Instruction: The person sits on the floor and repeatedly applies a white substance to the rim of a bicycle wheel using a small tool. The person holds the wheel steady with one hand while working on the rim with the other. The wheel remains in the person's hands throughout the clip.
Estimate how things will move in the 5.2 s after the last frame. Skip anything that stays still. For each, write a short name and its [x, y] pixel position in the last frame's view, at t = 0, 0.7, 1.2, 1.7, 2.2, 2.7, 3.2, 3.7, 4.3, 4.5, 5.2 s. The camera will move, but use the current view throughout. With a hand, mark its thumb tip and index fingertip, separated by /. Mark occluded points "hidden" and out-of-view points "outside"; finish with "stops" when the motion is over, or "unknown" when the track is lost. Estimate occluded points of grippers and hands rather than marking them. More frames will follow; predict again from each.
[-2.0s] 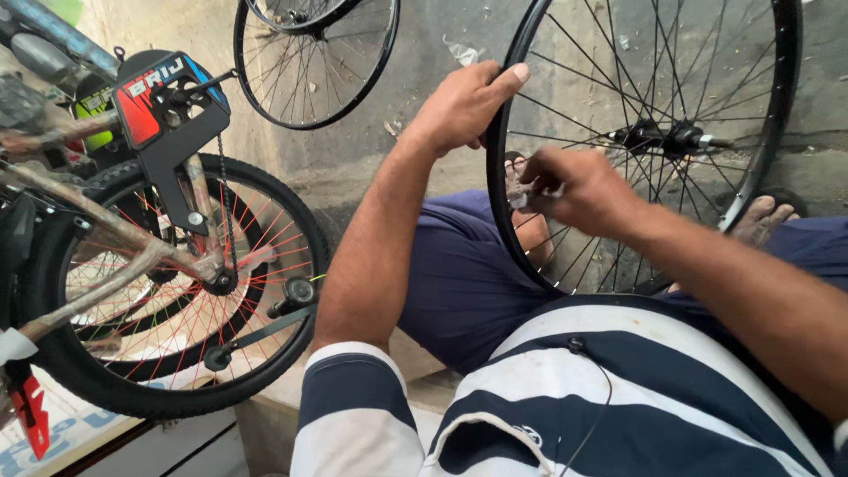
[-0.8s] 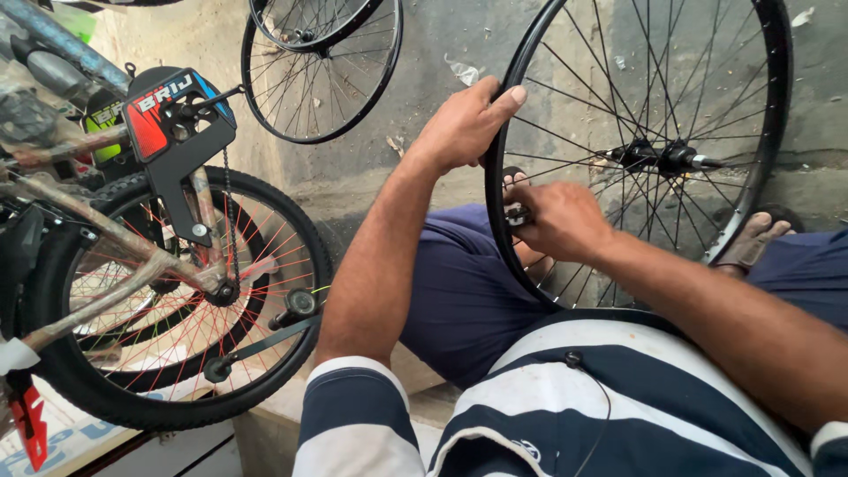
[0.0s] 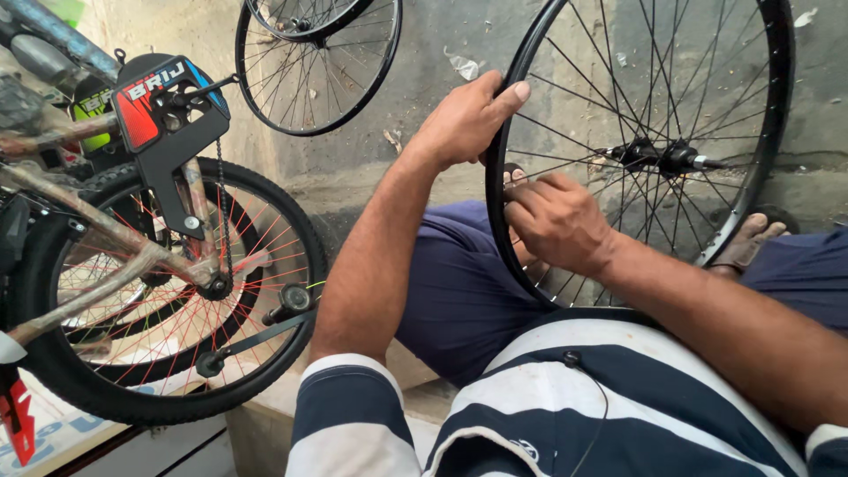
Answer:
small round silver spoke wrench: [513, 203] [514, 207] [516, 225] [540, 186] [511, 198] [513, 201] [514, 193] [520, 182] [511, 210] stops
left hand: [524, 86]/[496, 111] [526, 82]/[497, 105] [518, 104]/[501, 89] [522, 105]/[504, 95] [520, 82]/[498, 116] [518, 80]/[501, 116] [519, 77]/[498, 102] [528, 58]/[507, 87] [523, 86]/[499, 108] [521, 83]/[495, 107] [518, 90]/[493, 114]
right hand: [518, 211]/[514, 200] [516, 225]/[498, 201] [531, 227]/[518, 216] [553, 195]/[547, 174] [522, 199]/[513, 188] [513, 217]/[507, 200] [513, 207]/[513, 184] [516, 176]/[506, 179] [510, 227]/[504, 204] [510, 215]/[511, 198] [508, 223]/[504, 200]

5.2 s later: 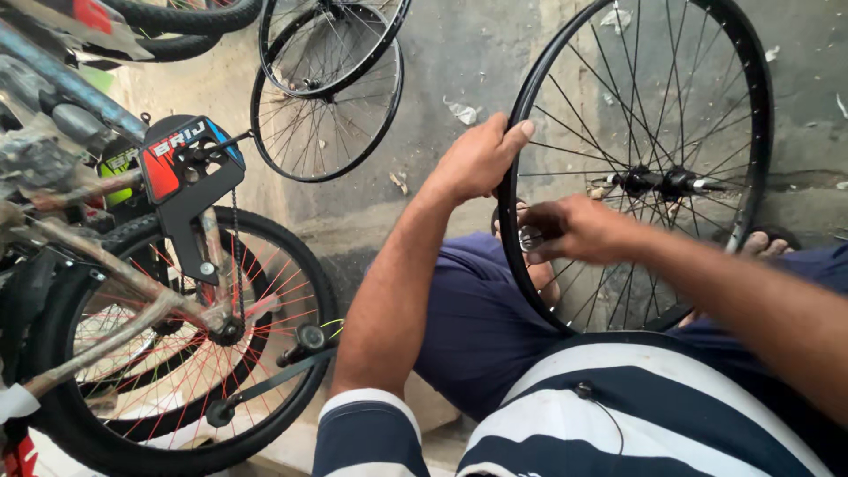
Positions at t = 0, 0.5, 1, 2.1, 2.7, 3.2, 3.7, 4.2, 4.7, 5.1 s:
black spoked bicycle wheel: [641, 174] [645, 172] [652, 174] [655, 168] [651, 172] [651, 168] [655, 164] [655, 163] [646, 169] [645, 169]
small round silver spoke wrench: [527, 237] [530, 237] [525, 214] [558, 220] [533, 245] [530, 243] [535, 239] [535, 244] [528, 239] [527, 244]
left hand: [531, 124]/[506, 148] [533, 124]/[507, 149] [531, 123]/[509, 146] [534, 127]/[513, 130] [527, 116]/[504, 138] [524, 107]/[503, 139] [529, 106]/[509, 146] [530, 107]/[513, 144] [525, 108]/[507, 145] [526, 110]/[505, 147]
right hand: [528, 248]/[522, 227] [535, 250]/[510, 229] [525, 239]/[520, 222] [572, 245]/[567, 229] [536, 244]/[536, 225] [539, 263]/[534, 246] [537, 256]/[528, 234] [542, 258]/[522, 241] [532, 240]/[531, 227] [532, 258]/[536, 249]

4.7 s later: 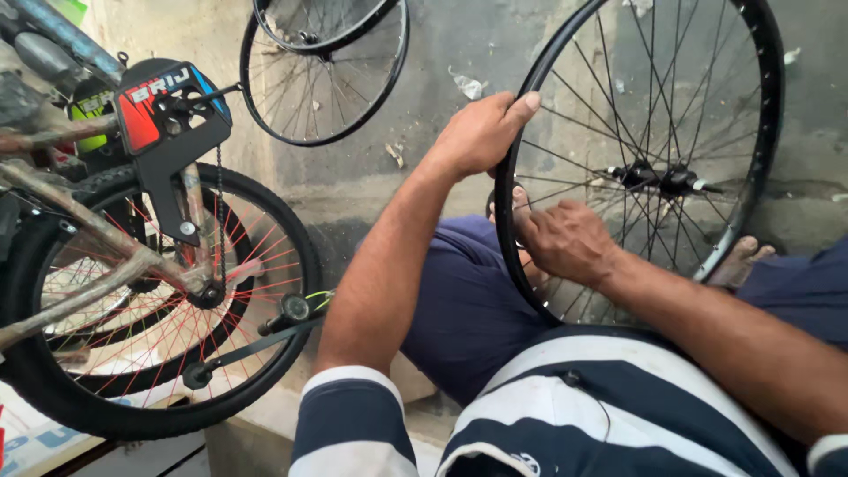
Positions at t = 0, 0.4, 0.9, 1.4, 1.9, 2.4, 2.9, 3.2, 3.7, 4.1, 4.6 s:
small round silver spoke wrench: [521, 228] [519, 233] [530, 237] [521, 232] [517, 231] [529, 264] [526, 268] [525, 267] [547, 248] [517, 228] [512, 218]
left hand: [534, 94]/[510, 130] [535, 97]/[509, 133] [541, 100]/[512, 134] [533, 100]/[505, 132] [530, 96]/[505, 117] [516, 135]/[504, 114] [514, 136]/[498, 123] [527, 125]/[501, 121] [528, 114]/[502, 129] [524, 127]/[509, 119] [533, 100]/[513, 111]
right hand: [525, 229]/[525, 216] [523, 248]/[528, 239] [531, 249]/[526, 233] [520, 236]/[506, 214] [519, 240]/[523, 231] [530, 269]/[525, 265] [532, 281]/[528, 264] [536, 271]/[521, 262] [555, 262]/[541, 250] [525, 232]/[517, 216] [512, 233]/[516, 221]

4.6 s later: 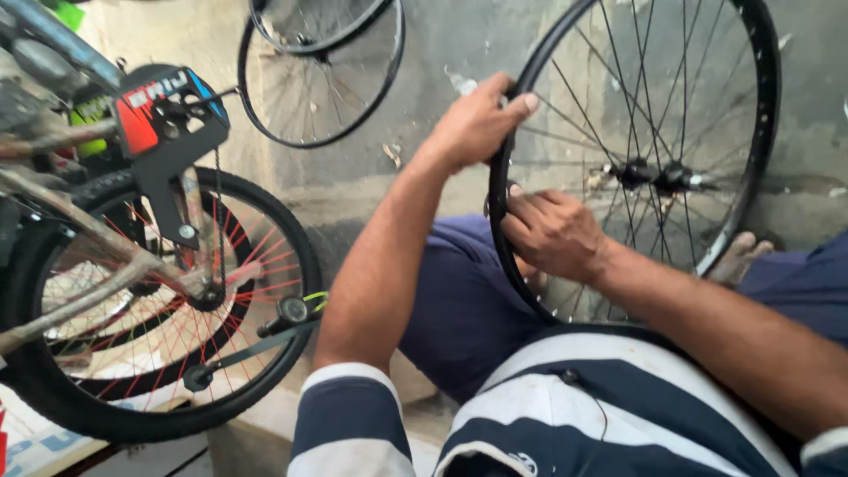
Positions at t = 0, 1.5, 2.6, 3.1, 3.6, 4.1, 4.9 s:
small round silver spoke wrench: [511, 216] [517, 233] [523, 228] [530, 221] [517, 237] [514, 240] [521, 229]
left hand: [531, 96]/[511, 108] [523, 98]/[498, 125] [530, 94]/[511, 99] [529, 97]/[512, 105] [527, 101]/[510, 112] stops
right hand: [511, 231]/[515, 219] [516, 242]/[503, 215] [527, 239]/[529, 221] [531, 232]/[529, 217] [513, 230]/[509, 225] [517, 248]/[502, 229] [530, 242]/[522, 231]

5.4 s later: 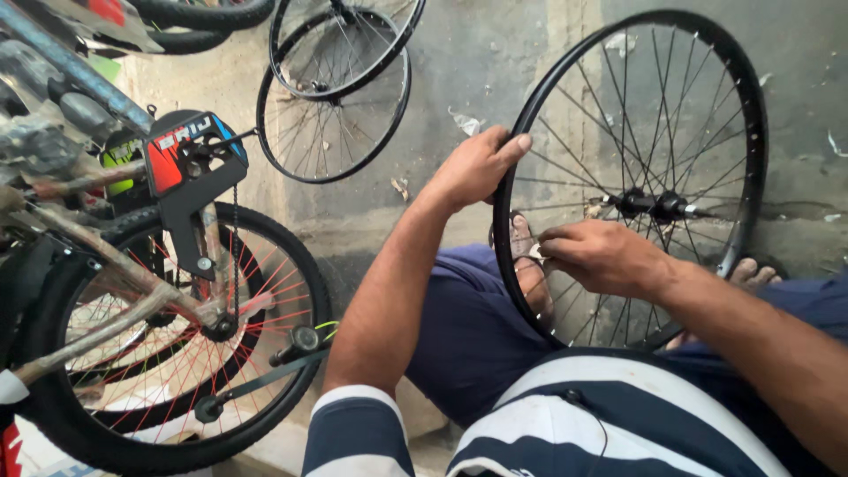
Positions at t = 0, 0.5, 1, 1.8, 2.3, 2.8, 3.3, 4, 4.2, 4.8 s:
small round silver spoke wrench: [538, 252] [521, 232] [518, 232] [518, 249] [519, 247] [517, 246] [515, 247] [508, 243] [511, 245] [513, 227]
left hand: [530, 138]/[512, 159] [526, 138]/[507, 176] [524, 127]/[515, 157] [526, 135]/[510, 157] [527, 138]/[508, 162] [527, 136]/[505, 163] [523, 137]/[502, 163] stops
right hand: [547, 266]/[540, 249] [522, 224]/[516, 222] [522, 244]/[509, 215] [522, 261]/[518, 240] [514, 259]/[516, 237] [515, 264]/[501, 240] [514, 237]/[518, 226] [521, 258]/[514, 238] [510, 268]/[495, 248] [511, 240]/[507, 222]

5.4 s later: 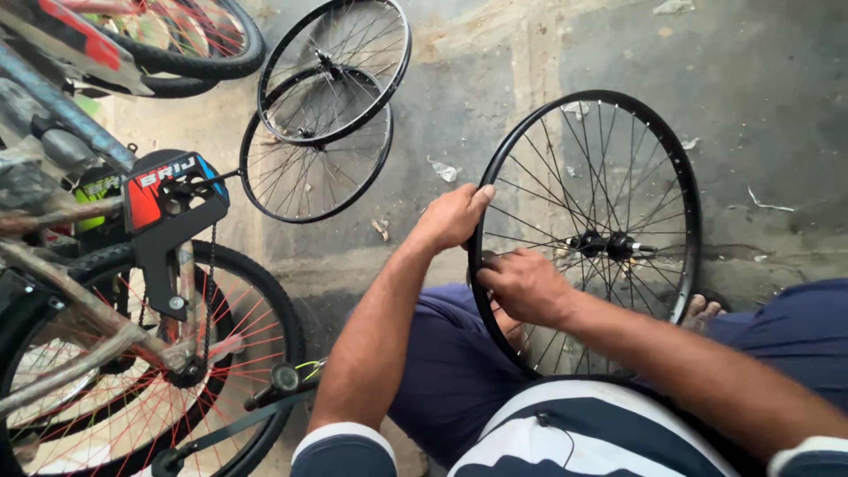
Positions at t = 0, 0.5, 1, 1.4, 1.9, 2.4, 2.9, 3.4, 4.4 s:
small round silver spoke wrench: [489, 274] [492, 281] [495, 291] [492, 290] [492, 288] [507, 301] [496, 283] [496, 280] [501, 278]
left hand: [490, 187]/[473, 210] [493, 194]/[480, 209] [494, 191]/[479, 208] [491, 189]/[478, 206] [498, 199]/[484, 190] [494, 203]/[482, 210] [498, 195]/[484, 215] [502, 189]/[488, 202] [503, 182]/[487, 199]
right hand: [493, 299]/[490, 282] [487, 288]/[489, 275] [498, 289]/[497, 276] [490, 294]/[492, 278] [505, 304]/[493, 295] [516, 317]/[512, 301] [493, 281]/[489, 279] [499, 304]/[499, 284] [497, 276]/[493, 258]

